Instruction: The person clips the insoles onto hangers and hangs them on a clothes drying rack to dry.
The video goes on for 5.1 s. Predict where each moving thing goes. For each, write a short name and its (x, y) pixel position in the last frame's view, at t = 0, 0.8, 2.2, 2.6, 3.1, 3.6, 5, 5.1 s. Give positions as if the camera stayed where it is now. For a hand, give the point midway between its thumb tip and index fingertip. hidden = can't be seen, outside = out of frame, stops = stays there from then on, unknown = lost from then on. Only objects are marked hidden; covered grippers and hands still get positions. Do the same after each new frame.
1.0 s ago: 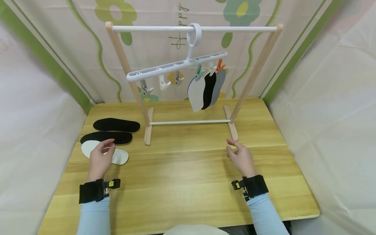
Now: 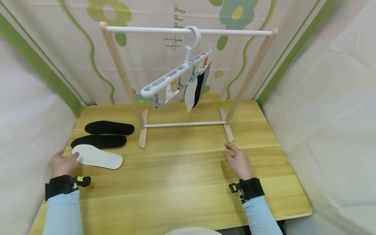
cream white insole: (98, 157) (97, 158) (107, 146) (132, 145) (150, 144) (153, 142) (152, 135) (151, 135)
left hand: (65, 153) (74, 156) (88, 140) (117, 137) (140, 136) (145, 134) (144, 126) (144, 126)
right hand: (226, 149) (227, 148) (232, 146) (234, 144) (230, 141) (214, 131) (155, 93) (155, 93)

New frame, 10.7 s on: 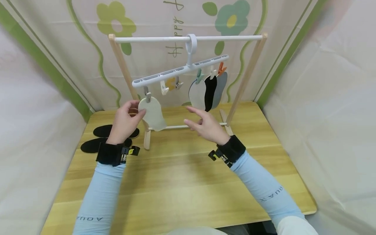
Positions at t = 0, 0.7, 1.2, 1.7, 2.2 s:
left hand: (142, 106) (133, 123) (112, 140) (107, 141) unknown
right hand: (185, 114) (214, 128) (226, 136) (233, 141) unknown

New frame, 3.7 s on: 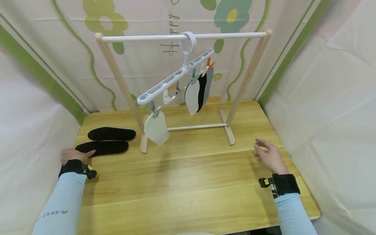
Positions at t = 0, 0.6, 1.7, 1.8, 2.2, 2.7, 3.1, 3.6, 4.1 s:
black insole: (102, 148) (102, 145) (113, 154) (117, 156) (125, 159) (136, 162) (152, 163) (174, 162) hidden
left hand: (79, 153) (74, 146) (86, 146) (91, 148) (101, 154) (113, 159) (133, 160) (160, 154) unknown
right hand: (258, 143) (261, 141) (256, 140) (255, 140) (254, 143) (250, 148) (241, 149) (223, 135) unknown

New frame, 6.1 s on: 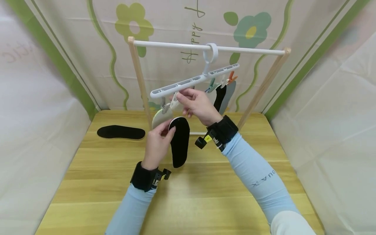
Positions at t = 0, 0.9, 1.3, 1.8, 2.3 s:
left hand: (174, 124) (168, 118) stops

